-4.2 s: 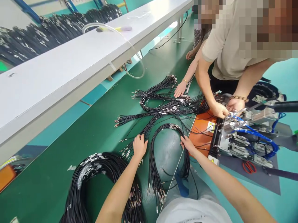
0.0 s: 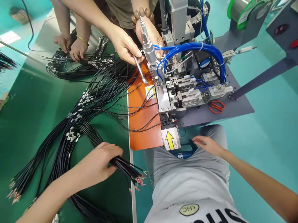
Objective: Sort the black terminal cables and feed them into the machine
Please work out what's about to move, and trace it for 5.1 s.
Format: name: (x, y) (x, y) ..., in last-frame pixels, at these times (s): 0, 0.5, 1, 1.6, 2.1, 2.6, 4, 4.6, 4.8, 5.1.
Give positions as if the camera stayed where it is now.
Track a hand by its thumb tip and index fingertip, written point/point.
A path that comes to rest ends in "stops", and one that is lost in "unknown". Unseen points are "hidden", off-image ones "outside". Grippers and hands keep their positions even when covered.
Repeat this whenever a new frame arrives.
looped bundle of black terminal cables: (72, 134) (74, 137) (74, 137) (74, 137) (68, 144) (73, 139) (59, 142) stops
left hand: (111, 164)/(115, 164) (154, 135)/(159, 126) (154, 131)/(158, 121) (135, 165)/(139, 163) (110, 172)/(119, 167) (44, 187)/(38, 187) (97, 106)/(95, 102) unknown
right hand: (195, 142)/(192, 141) (180, 121)/(175, 115) (177, 120)/(174, 120) unknown

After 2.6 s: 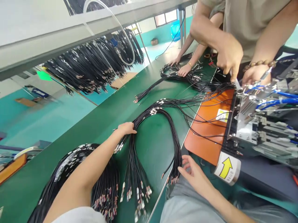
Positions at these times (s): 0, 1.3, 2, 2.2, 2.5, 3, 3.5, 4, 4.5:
left hand: (138, 126)/(135, 124) (180, 102)/(180, 100) unknown
right hand: (181, 167)/(182, 160) (175, 159)/(178, 155) (176, 160)/(178, 156) (176, 160)/(178, 156) (176, 160)/(178, 156) (177, 159)/(179, 156) (176, 159)/(178, 156) (176, 159)/(178, 158) (176, 159)/(177, 159)

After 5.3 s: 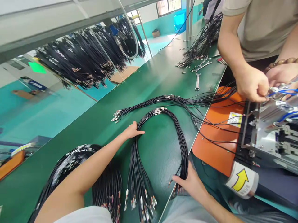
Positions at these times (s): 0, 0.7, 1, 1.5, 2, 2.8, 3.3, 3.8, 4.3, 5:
looped bundle of black terminal cables: (159, 111) (167, 103) (159, 113) (155, 118) (153, 116) stops
single black terminal cable: hidden hidden hidden hidden (169, 127) (191, 146) (207, 158) (218, 164) (240, 188) (236, 192)
left hand: (143, 128)/(139, 125) (141, 114)/(138, 110) (128, 103)/(128, 101) (169, 135)/(174, 134) (171, 142)/(171, 145) (221, 170)/(214, 167) (261, 201)/(268, 198) (281, 216)/(284, 218) (285, 218)/(283, 217) outside

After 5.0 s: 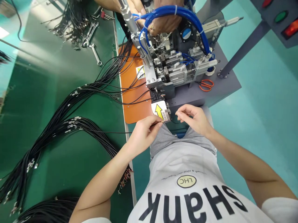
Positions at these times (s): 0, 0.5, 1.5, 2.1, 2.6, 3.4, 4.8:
single black terminal cable: (107, 132) (107, 131) (108, 131) (108, 131) (108, 133) (109, 133) (113, 134)
left hand: (162, 124)/(163, 124) (158, 118)/(159, 119) (154, 114)/(155, 113) (154, 111)/(156, 111) (156, 110)/(156, 112) (157, 111)/(157, 114) (155, 110)/(155, 114)
right hand: (178, 113)/(178, 115) (161, 116)/(161, 116) (159, 113)/(160, 112) (156, 114)/(158, 116) (157, 113)/(158, 114) (159, 111)/(160, 112) (156, 111)/(158, 113)

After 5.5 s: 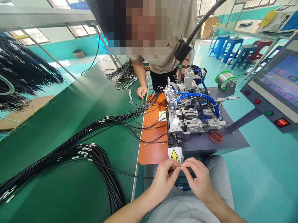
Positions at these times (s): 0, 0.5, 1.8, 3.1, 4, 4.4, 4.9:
single black terminal cable: (125, 174) (124, 171) (129, 162) stops
left hand: (181, 168)/(179, 172) (181, 169)/(180, 174) (132, 189)/(132, 190) (169, 169)/(171, 169) (167, 166)/(167, 168) (165, 166)/(166, 167) (167, 167)/(167, 165)
right hand: (184, 167)/(182, 169) (183, 167)/(183, 173) (185, 168)/(185, 161) (172, 167)/(170, 167) (172, 167)/(170, 165) (171, 165)/(171, 165) (167, 168)/(168, 169)

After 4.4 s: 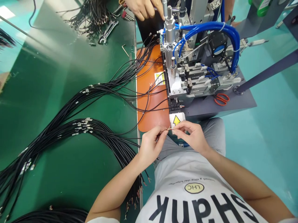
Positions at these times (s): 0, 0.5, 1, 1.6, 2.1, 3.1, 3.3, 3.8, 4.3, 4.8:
single black terminal cable: (128, 138) (128, 141) (128, 140) (128, 140) (129, 141) (131, 141) (132, 141) (129, 145) (124, 146) (138, 153)
left hand: (167, 133)/(168, 133) (169, 134)/(169, 132) (167, 133)/(165, 133) (166, 135)/(164, 135) (166, 133)/(165, 134) (171, 135)/(170, 137) (171, 135)/(169, 137) (170, 146)/(174, 146) (169, 145)/(170, 147) (137, 124)/(139, 124)
right hand: (173, 132)/(174, 131) (169, 135)/(171, 136) (167, 135)/(168, 137) (167, 136)/(168, 138) (168, 136)/(168, 138) (174, 136)/(173, 137) (173, 136)/(172, 135) (174, 137)/(175, 141) (171, 140)/(173, 144) (178, 137)/(176, 134)

